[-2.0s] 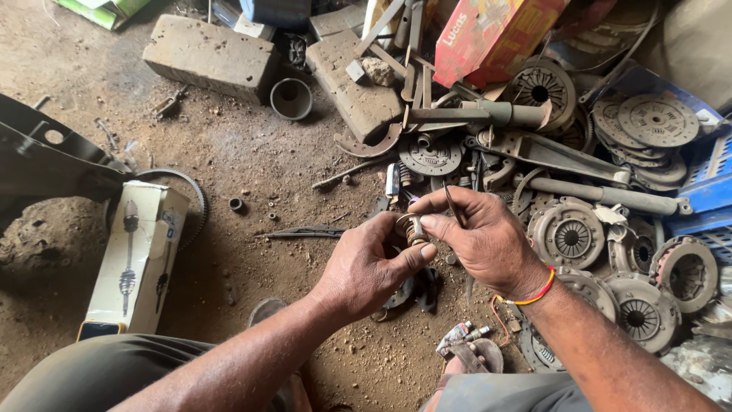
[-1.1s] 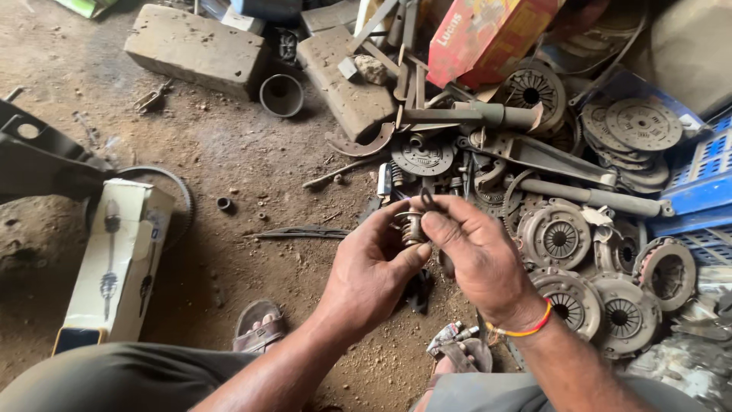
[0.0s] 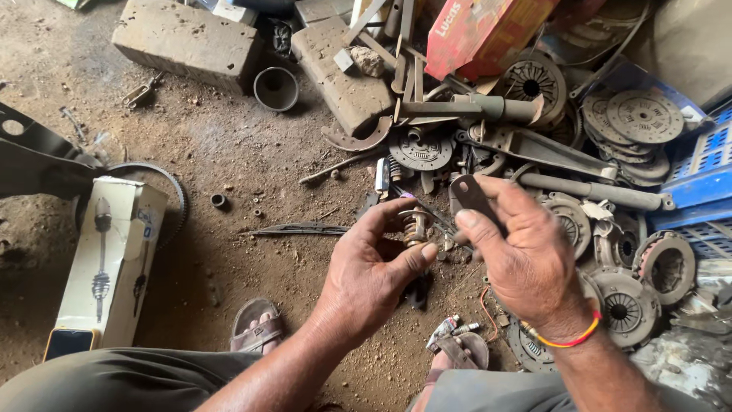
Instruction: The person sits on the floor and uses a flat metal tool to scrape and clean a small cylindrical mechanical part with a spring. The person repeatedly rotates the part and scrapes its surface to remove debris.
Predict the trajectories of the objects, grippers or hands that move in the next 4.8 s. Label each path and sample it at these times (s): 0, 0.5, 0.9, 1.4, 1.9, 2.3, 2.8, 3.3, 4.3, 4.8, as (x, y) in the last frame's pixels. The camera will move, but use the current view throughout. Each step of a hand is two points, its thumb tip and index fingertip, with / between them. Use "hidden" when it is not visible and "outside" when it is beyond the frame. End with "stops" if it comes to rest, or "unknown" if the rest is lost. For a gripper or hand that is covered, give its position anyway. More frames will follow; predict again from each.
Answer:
flat dark metal hacksaw blade: (484, 212) (507, 219) (516, 219) (518, 217) (550, 220) (552, 225) (550, 221) (555, 224) (555, 239) (560, 228)
left hand: (432, 250)/(412, 207) (431, 257)/(411, 207) (437, 254)/(420, 208) (431, 255)/(421, 210) (434, 259)/(423, 216) (432, 262)/(422, 219) (435, 261)/(426, 210) (436, 255)/(426, 208) (438, 267)/(429, 216) (433, 251)/(427, 203)
right hand: (466, 219)/(458, 197) (414, 255)/(442, 219) (419, 253)/(449, 219) (421, 249)/(446, 219) (422, 251)/(449, 233) (422, 254)/(451, 242) (423, 263)/(461, 217) (420, 256)/(458, 221) (479, 215)/(476, 233) (457, 226)/(462, 222)

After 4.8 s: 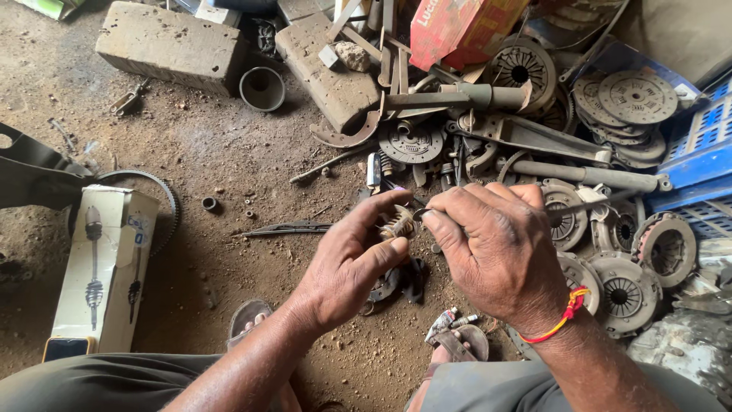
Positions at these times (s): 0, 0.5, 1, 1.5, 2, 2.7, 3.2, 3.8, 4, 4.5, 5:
flat dark metal hacksaw blade: (532, 211) (532, 232) (537, 233) (525, 233) (514, 231) (502, 226) (508, 227) (518, 218) (508, 214) (497, 213) (480, 239)
left hand: (408, 241)/(404, 193) (415, 245)/(402, 208) (423, 255)/(403, 220) (423, 256)/(405, 218) (419, 255)/(408, 215) (412, 256)/(400, 220) (421, 250)/(409, 218) (413, 249)/(400, 220) (405, 235)/(388, 204) (416, 246)/(399, 210) (410, 244)/(397, 216)
right hand: (429, 214)/(435, 209) (434, 214)/(440, 205) (433, 215)/(439, 206) (421, 221)/(424, 214) (428, 215)/(417, 201) (418, 219)/(405, 206) (425, 219)/(413, 207) (431, 214)/(420, 208) (473, 191)/(457, 171) (501, 166)/(498, 146) (474, 195)/(462, 178)

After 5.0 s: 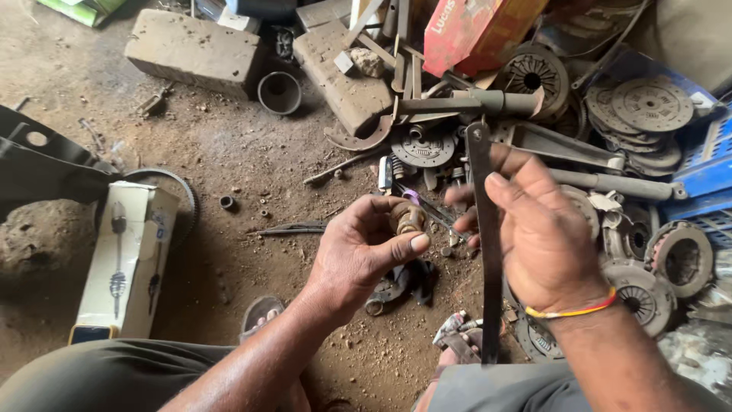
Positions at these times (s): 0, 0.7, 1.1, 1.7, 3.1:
flat dark metal hacksaw blade: (488, 238) (468, 231) (498, 229) (487, 230) (472, 227)
right hand: (483, 196)/(472, 179) (454, 232)/(442, 201) (460, 223)/(449, 201) (453, 217)/(444, 207) (438, 222)/(426, 203)

